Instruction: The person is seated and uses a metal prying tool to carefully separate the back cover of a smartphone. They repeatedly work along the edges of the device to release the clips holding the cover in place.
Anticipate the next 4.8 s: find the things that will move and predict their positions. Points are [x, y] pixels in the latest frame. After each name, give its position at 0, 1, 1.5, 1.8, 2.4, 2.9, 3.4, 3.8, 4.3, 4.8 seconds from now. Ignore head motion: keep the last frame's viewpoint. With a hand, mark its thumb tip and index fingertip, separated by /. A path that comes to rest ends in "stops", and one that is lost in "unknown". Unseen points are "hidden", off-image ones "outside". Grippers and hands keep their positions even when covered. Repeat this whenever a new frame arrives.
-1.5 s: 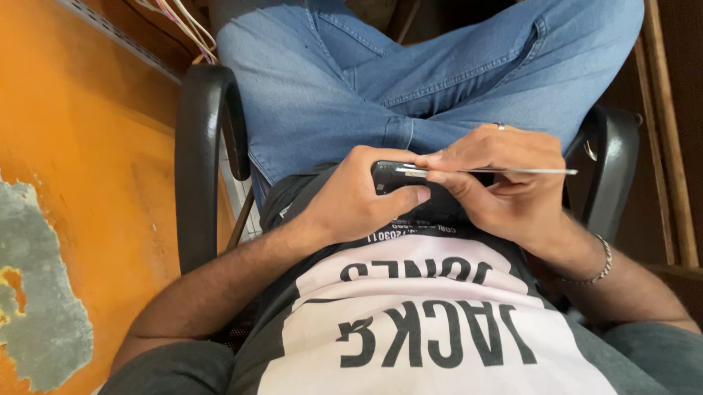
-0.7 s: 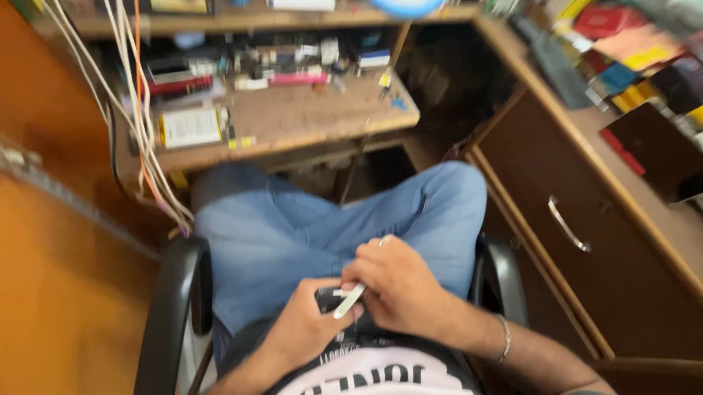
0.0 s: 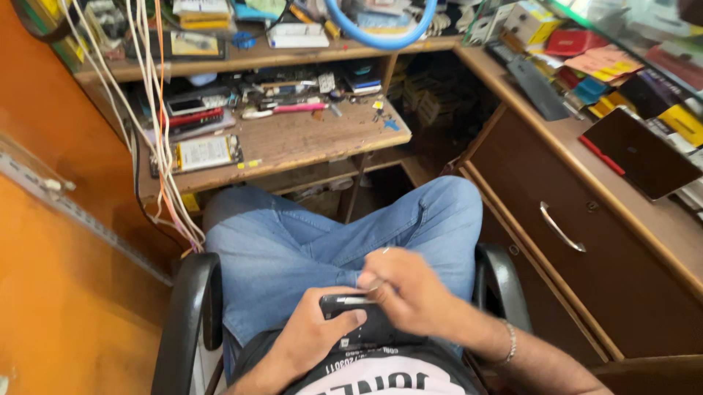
black smartphone: [366, 321] [368, 304] [374, 302] [374, 304] [376, 308] [379, 306] [378, 309] [379, 310] [381, 306] [351, 301]
flat metal prying tool: hidden [397, 278] [404, 273] [403, 273] [402, 276] [406, 270] [407, 279] [404, 276] [403, 264] [371, 296]
left hand: [363, 315]/[368, 304] [365, 306]/[370, 295] [365, 306]/[371, 290] [365, 307]/[371, 289] [368, 307]/[373, 295] [369, 306]/[376, 294] [369, 307]/[373, 291] [368, 308]/[375, 294] [369, 309]/[374, 297] [371, 311]/[367, 303]
right hand: [362, 281]/[379, 286] [360, 284]/[361, 275] [369, 279]/[371, 275] [366, 282]/[369, 276] [358, 290]/[364, 283] [368, 283]/[369, 277] [364, 286]/[373, 282] [358, 290]/[366, 282] [369, 280]/[370, 274] [345, 295]/[347, 282]

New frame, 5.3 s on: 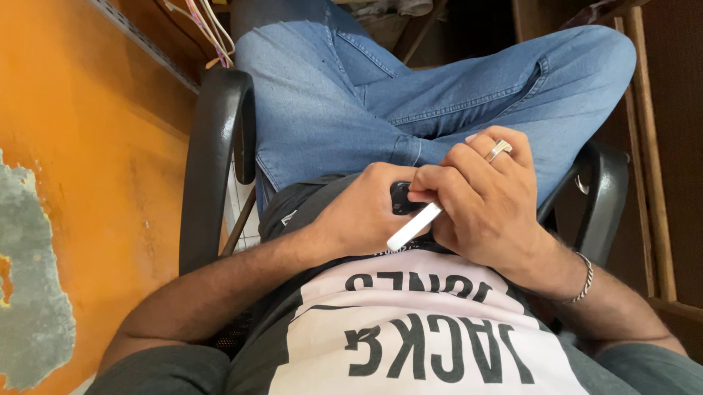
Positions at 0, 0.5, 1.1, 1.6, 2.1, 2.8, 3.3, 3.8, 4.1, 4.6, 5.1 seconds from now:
black smartphone: [406, 200] [443, 210] [409, 196] [406, 197] [410, 194] [408, 197] [409, 196] [406, 199] [406, 197] [406, 201] [423, 197]
flat metal prying tool: [423, 218] [492, 199] [445, 212] [447, 213] [464, 195] [456, 190] [464, 173] [452, 166] [454, 162] [447, 157] [471, 153]
left hand: [439, 218]/[436, 204] [435, 216]/[443, 195] [428, 206]/[436, 196] [430, 196]/[430, 200] [434, 210]/[439, 194] [437, 217]/[436, 198] [431, 212]/[432, 198] stops
right hand: [415, 182]/[425, 181] [440, 179]/[451, 181] [415, 190]/[414, 173] [417, 186]/[417, 179] [425, 185]/[423, 175] [419, 181]/[425, 181] [419, 183]/[421, 180] [414, 183]/[425, 182] [416, 178]/[423, 181] [414, 186]/[421, 184] [427, 172]/[422, 168]

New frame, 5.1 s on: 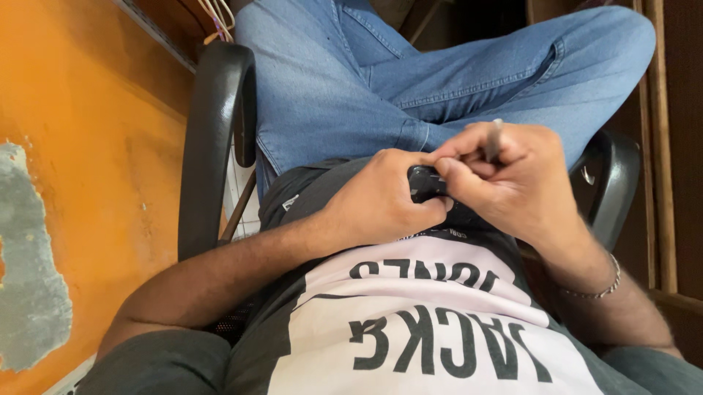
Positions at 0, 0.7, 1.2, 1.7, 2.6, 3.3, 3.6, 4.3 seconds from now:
black smartphone: [437, 189] [410, 182] [425, 182] [462, 199] [465, 202] stops
flat metal prying tool: [492, 145] [416, 205] [442, 182] [511, 168] [647, 210] [551, 172] stops
left hand: [443, 205]/[449, 187] [434, 203]/[429, 193] [443, 203]/[440, 193] [443, 202]/[462, 178] [439, 208]/[455, 184] [447, 203]/[460, 182] [447, 207]/[457, 183] [451, 210]/[461, 178]
right hand: [443, 163]/[439, 159] [432, 184]/[428, 161] [444, 174]/[446, 172] [471, 156]/[482, 109] [547, 171]/[536, 165] [490, 172]/[491, 164] [485, 169]/[485, 164] [476, 170]/[481, 167]

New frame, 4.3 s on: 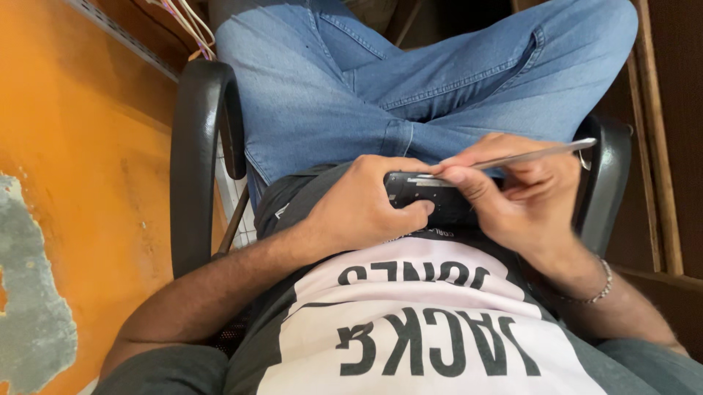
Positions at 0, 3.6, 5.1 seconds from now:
flat metal prying tool: [514, 158] [427, 210] [462, 170]
right hand: [445, 169]/[449, 166] [442, 221]/[444, 202] [434, 172]/[432, 163]

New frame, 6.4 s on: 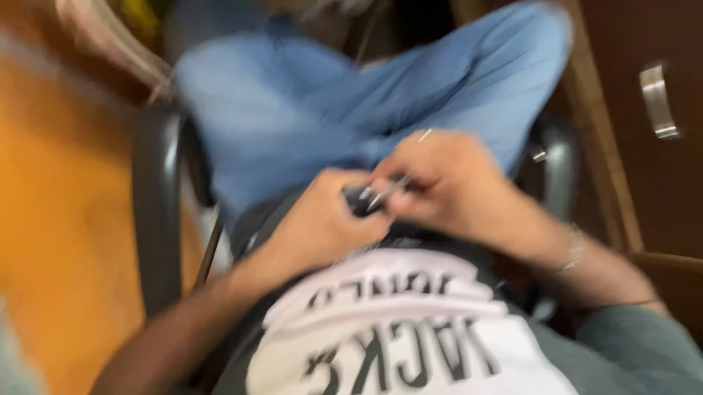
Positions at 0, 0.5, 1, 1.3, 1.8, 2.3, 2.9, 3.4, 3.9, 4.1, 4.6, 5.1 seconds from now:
black smartphone: [365, 201] [349, 203] [336, 204] [330, 205] [395, 199] [380, 198] [380, 198] [367, 191] [377, 197] [386, 202] [400, 198] [398, 196]
flat metal prying tool: [390, 190] [399, 201] [393, 214] [390, 222] [441, 209] [418, 218] [418, 216] [396, 226] [411, 217] [423, 218] [471, 205] [485, 201]
left hand: [375, 227]/[377, 221] [399, 194]/[408, 189] unknown
right hand: [387, 207]/[386, 191] [401, 213]/[395, 208] [385, 212]/[390, 205] [388, 226]/[386, 206] [419, 194]/[406, 175] [399, 195]/[381, 180] [386, 190]/[379, 176] [389, 200]/[368, 188] [384, 191]/[374, 179] [387, 192]/[383, 179] [441, 187]/[445, 181] [453, 182]/[450, 167]

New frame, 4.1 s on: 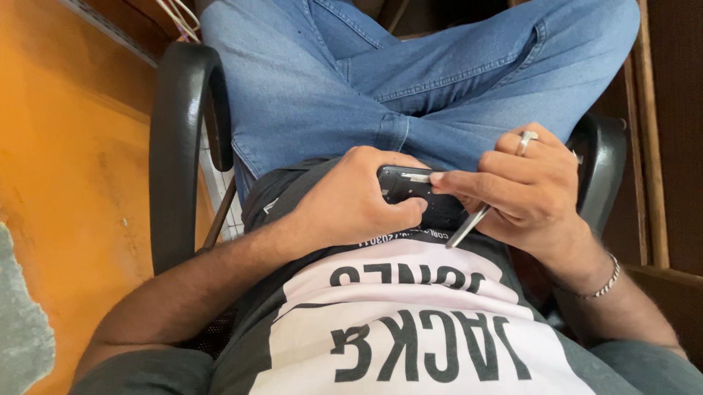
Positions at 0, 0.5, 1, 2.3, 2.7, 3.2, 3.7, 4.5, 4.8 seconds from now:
black smartphone: [431, 197] [446, 195] [444, 192] [391, 195] [385, 197] [378, 200] [380, 207] [385, 210] [385, 207]
flat metal prying tool: [472, 222] [526, 213] [546, 212] [467, 238] [488, 230] [484, 250] [481, 258] [480, 253] [474, 246]
left hand: [422, 205]/[431, 181] [420, 203]/[427, 177] [421, 201]/[431, 179] [385, 197]/[394, 177] unknown
right hand: [433, 186]/[433, 172] [491, 188]/[500, 182] [510, 185]/[510, 168] [459, 223]/[448, 219] [463, 227]/[487, 224] [447, 233]/[443, 206] [453, 234]/[444, 213] [456, 229]/[446, 215] [471, 223]/[454, 214]

